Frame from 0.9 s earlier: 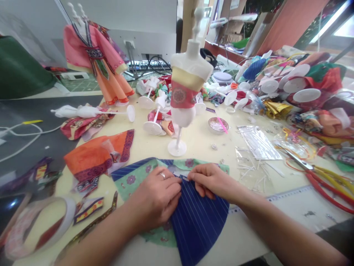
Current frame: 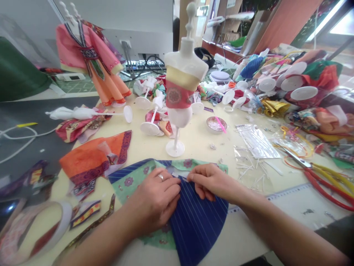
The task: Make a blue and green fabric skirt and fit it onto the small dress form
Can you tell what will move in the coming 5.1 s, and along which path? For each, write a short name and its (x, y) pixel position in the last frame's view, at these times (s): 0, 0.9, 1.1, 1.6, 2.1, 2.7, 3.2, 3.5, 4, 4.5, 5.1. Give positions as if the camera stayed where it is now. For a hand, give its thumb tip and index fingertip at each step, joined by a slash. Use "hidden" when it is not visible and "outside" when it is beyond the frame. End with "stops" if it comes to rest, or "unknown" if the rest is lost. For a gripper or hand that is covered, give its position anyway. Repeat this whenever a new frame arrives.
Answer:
left hand: (179, 194)/(183, 194) (178, 194)/(183, 194) (179, 194)/(183, 194) (180, 197)/(182, 195) (181, 196)/(183, 195) (182, 196)/(185, 192) (181, 195)/(184, 191) (182, 195)/(185, 192) (182, 196)/(184, 194) (181, 194)/(187, 190) (178, 185)/(185, 180)
right hand: (188, 176)/(193, 187) (188, 176)/(192, 186) (188, 176)/(192, 186) (188, 175)/(191, 186) (189, 176)/(193, 187) (190, 175)/(194, 188) (189, 176)/(196, 189) (192, 174)/(200, 189) (194, 188)/(187, 184) (199, 188)/(193, 185) (198, 182)/(198, 182)

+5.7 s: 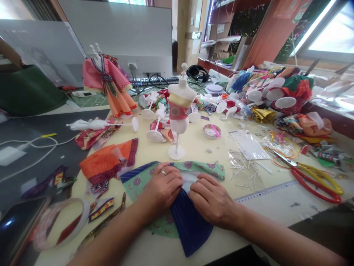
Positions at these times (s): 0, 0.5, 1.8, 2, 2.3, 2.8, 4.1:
blue and green fabric skirt: (180, 205) (182, 204) (179, 212) (182, 212) (181, 213) (179, 214) (174, 210)
left hand: (181, 183)/(183, 188) (180, 187)/(185, 192) (180, 194)/(182, 200) (178, 200)/(176, 209) (175, 202)/(175, 209) (179, 197)/(182, 201) (175, 186)/(177, 191)
right hand: (195, 195)/(189, 198) (197, 190)/(193, 191) (194, 212)/(193, 211) (201, 183)/(195, 183) (193, 189)/(185, 185) (187, 213)/(186, 196) (184, 187)/(184, 191)

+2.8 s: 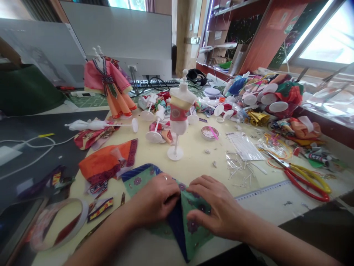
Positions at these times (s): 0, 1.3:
left hand: (178, 196)/(181, 201) (174, 185)/(177, 190)
right hand: (186, 212)/(185, 195) (183, 186)/(183, 190)

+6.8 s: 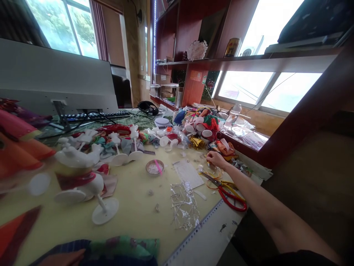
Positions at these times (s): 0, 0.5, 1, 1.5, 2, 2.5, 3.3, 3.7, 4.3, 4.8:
small white dress form with red and yellow bodice: (86, 180) (86, 180) (86, 180) (86, 182) (88, 182) (86, 181) (59, 192) stops
small thin strip of tape: (207, 159) (211, 152) (180, 168) (151, 203) (136, 207) (102, 214) (84, 239) (90, 234) (90, 233) (85, 237)
right hand: (205, 159)/(205, 156) (209, 149)/(210, 148) (182, 171)/(183, 172) (155, 205)/(158, 208) (139, 208)/(144, 208) (107, 208)/(112, 206) (91, 233)/(96, 234) (104, 223)/(100, 223) (92, 238)/(101, 237) (88, 239)/(96, 240)

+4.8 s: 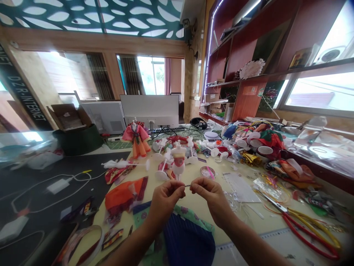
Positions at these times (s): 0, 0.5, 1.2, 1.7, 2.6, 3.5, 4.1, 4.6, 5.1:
small thin strip of tape: (188, 185) (186, 183) (186, 164) (183, 157) (180, 148) stops
left hand: (186, 187)/(185, 186) (184, 182)/(183, 176) (181, 168)/(181, 168) (180, 157)/(179, 159) (174, 149)/(176, 150) (174, 148)/(176, 148) (174, 147)/(176, 148) (176, 147)/(178, 147) (179, 150)/(179, 147)
right hand: (192, 184)/(192, 188) (192, 183)/(192, 185) (191, 163)/(191, 167) (190, 154)/(188, 155) (185, 148)/(183, 149) stops

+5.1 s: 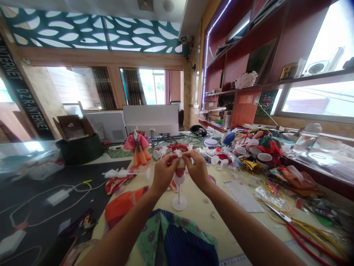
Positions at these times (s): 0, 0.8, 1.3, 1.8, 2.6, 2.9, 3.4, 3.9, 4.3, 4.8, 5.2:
blue and green fabric skirt: (174, 240) (174, 240) (174, 240) (174, 240) (174, 240) (174, 240) (176, 253) (174, 248) (177, 235) stops
left hand: (179, 159)/(179, 156) (180, 159)/(179, 156) (180, 159)/(179, 156) (181, 159)/(181, 156) (181, 159)/(181, 153) (179, 158)/(176, 149) (174, 219)/(174, 219) (176, 224)/(177, 227) (179, 216)/(178, 220) (179, 223)/(178, 227) (179, 223)/(178, 228)
right hand: (185, 156)/(182, 158) (185, 157)/(182, 158) (185, 157)/(182, 157) (185, 158)/(181, 157) (186, 159)/(181, 154) (187, 159)/(184, 152) (205, 191)/(202, 188) (192, 205)/(189, 204) (183, 218)/(182, 222) (181, 226)/(182, 231) (184, 228)/(183, 230)

